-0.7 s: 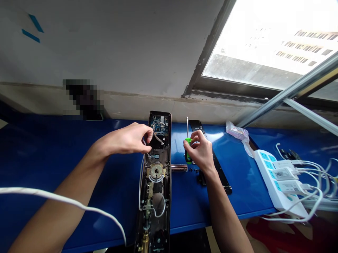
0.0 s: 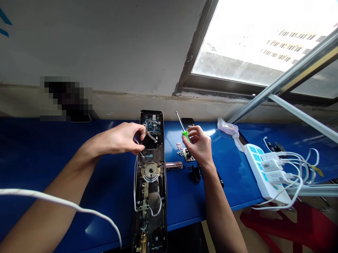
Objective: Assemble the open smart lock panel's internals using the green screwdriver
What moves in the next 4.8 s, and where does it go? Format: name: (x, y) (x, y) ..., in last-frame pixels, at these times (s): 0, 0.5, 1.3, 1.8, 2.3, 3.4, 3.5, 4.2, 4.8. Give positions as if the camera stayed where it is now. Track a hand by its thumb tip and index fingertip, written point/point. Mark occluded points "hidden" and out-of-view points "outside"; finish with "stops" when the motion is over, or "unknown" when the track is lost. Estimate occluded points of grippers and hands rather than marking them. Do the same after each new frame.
green and black screwdriver: (185, 136) (192, 122) (193, 126) (196, 125) (210, 116) (208, 108) (207, 108) (203, 104) (201, 96)
open smart lock panel: (152, 180) (155, 174) stops
left hand: (142, 148)/(141, 141) (151, 144)/(142, 139) (179, 150)/(176, 150) (179, 150)/(177, 152) (179, 156)/(179, 148) (167, 142)/(159, 146) (167, 143)/(159, 146) (166, 139)/(157, 143) (162, 129)/(155, 132)
right hand: (183, 136)/(187, 133) (189, 121)/(192, 116) (189, 128)/(190, 123) (194, 125)/(194, 121) (207, 109)/(211, 97) (205, 98)/(218, 87) (205, 98)/(218, 86) (195, 95)/(215, 82) (199, 90)/(224, 66)

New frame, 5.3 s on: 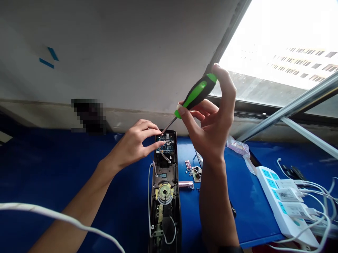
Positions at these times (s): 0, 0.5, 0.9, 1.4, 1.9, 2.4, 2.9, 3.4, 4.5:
green and black screwdriver: (190, 100) (168, 105) (166, 107) (168, 113) (168, 116) (169, 116) (169, 120) (170, 120) (205, 130)
left hand: (164, 143)/(163, 135) (159, 144)/(162, 132) (160, 144)/(163, 131) (159, 144)/(163, 130) (160, 145)/(163, 130) (161, 145)/(163, 131) (160, 145)/(163, 132) (160, 145)/(163, 132) (166, 141)/(172, 136)
right hand: (186, 109)/(214, 65) (167, 115)/(172, 83) (162, 116)/(168, 85) (169, 111)/(171, 91) (176, 111)/(171, 94) (179, 112)/(170, 94) (173, 117)/(169, 101) (171, 118)/(169, 101) (202, 133)/(207, 110)

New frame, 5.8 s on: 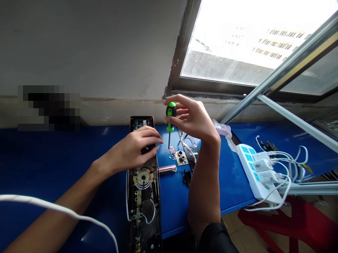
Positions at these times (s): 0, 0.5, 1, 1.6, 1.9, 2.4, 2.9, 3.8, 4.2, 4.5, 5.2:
green and black screwdriver: (171, 121) (172, 98) (167, 100) (170, 99) (163, 101) (156, 105) (153, 106) (151, 110) (153, 110) (151, 108) (149, 106)
left hand: (159, 147)/(166, 145) (147, 142)/(152, 138) (146, 140)/(147, 137) (148, 140)/(150, 134) (149, 141)/(154, 133) (146, 142)/(149, 129) (150, 146)/(151, 129) (150, 145)/(151, 130) (150, 144)/(151, 131) (150, 144)/(151, 131) (147, 138)/(150, 130)
right hand: (169, 119)/(164, 108) (176, 89)/(183, 64) (173, 90)/(183, 64) (173, 88)/(185, 65) (166, 97)/(175, 64) (155, 105)/(152, 79) (154, 104)/(148, 83) (157, 103)/(149, 84) (160, 106)/(156, 84) (162, 102)/(152, 81) (162, 101)/(147, 79)

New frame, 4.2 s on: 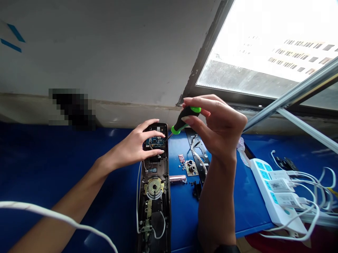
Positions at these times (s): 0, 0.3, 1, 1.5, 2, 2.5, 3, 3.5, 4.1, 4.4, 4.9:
green and black screwdriver: (181, 122) (178, 121) (178, 119) (177, 120) (179, 122) (180, 122) (178, 126) (182, 123) (199, 138) (193, 139) (190, 137)
left hand: (164, 152)/(166, 138) (165, 151)/(165, 138) (162, 146)/(165, 137) (162, 146)/(165, 137) (162, 145)/(165, 137) (162, 145)/(165, 137) (161, 144)/(164, 136) (163, 146)/(165, 137) (180, 160)/(182, 153) (181, 165)/(182, 158) (181, 164)/(181, 159)
right hand: (187, 119)/(188, 98) (190, 115)/(186, 95) (190, 114)/(181, 93) (187, 115)/(179, 92) (180, 121)/(181, 101) (177, 122)/(178, 103) (179, 131)/(176, 111) (179, 130)/(177, 106) (195, 140)/(195, 128) (189, 142)/(190, 132) (186, 141)/(187, 131)

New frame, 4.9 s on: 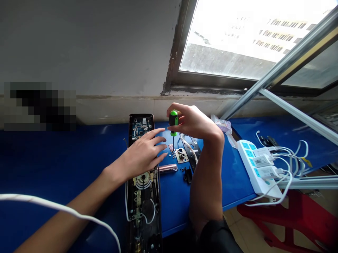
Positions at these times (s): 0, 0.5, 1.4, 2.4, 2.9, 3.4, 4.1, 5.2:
green and black screwdriver: (174, 126) (172, 126) (172, 114) (166, 98) (170, 97) (159, 82) (152, 85) (151, 90)
left hand: (167, 153)/(168, 148) (166, 153)/(167, 148) (151, 147)/(155, 137) (148, 141)/(143, 141) (150, 140)/(144, 139) (147, 128)/(144, 120) (149, 130)/(149, 120) (148, 130)/(149, 121)
right hand: (171, 129)/(170, 120) (169, 129)/(168, 119) (168, 110)/(167, 84) (161, 95)/(177, 65) (162, 93)/(184, 63) (158, 93)/(175, 30) (153, 96)/(153, 55) (154, 87)/(151, 62)

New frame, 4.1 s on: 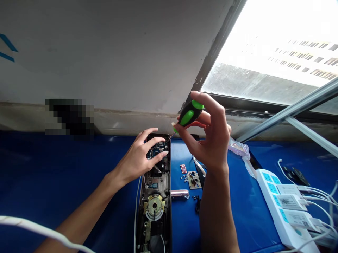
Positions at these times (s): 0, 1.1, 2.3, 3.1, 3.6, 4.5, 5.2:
green and black screwdriver: (184, 119) (187, 130) (185, 132) (184, 133) (183, 130) (190, 131) (193, 156)
left hand: (166, 152)/(166, 141) (165, 153)/(166, 142) (165, 152)/(167, 142) (164, 152)/(166, 142) (164, 152)/(166, 142) (166, 152)/(167, 143) (181, 182)/(182, 179)
right hand: (181, 127)/(194, 95) (190, 125)/(195, 107) (188, 126)/(185, 110) (187, 128)/(188, 112) (197, 125)/(187, 106) (188, 131)/(192, 108) (189, 160)/(190, 149)

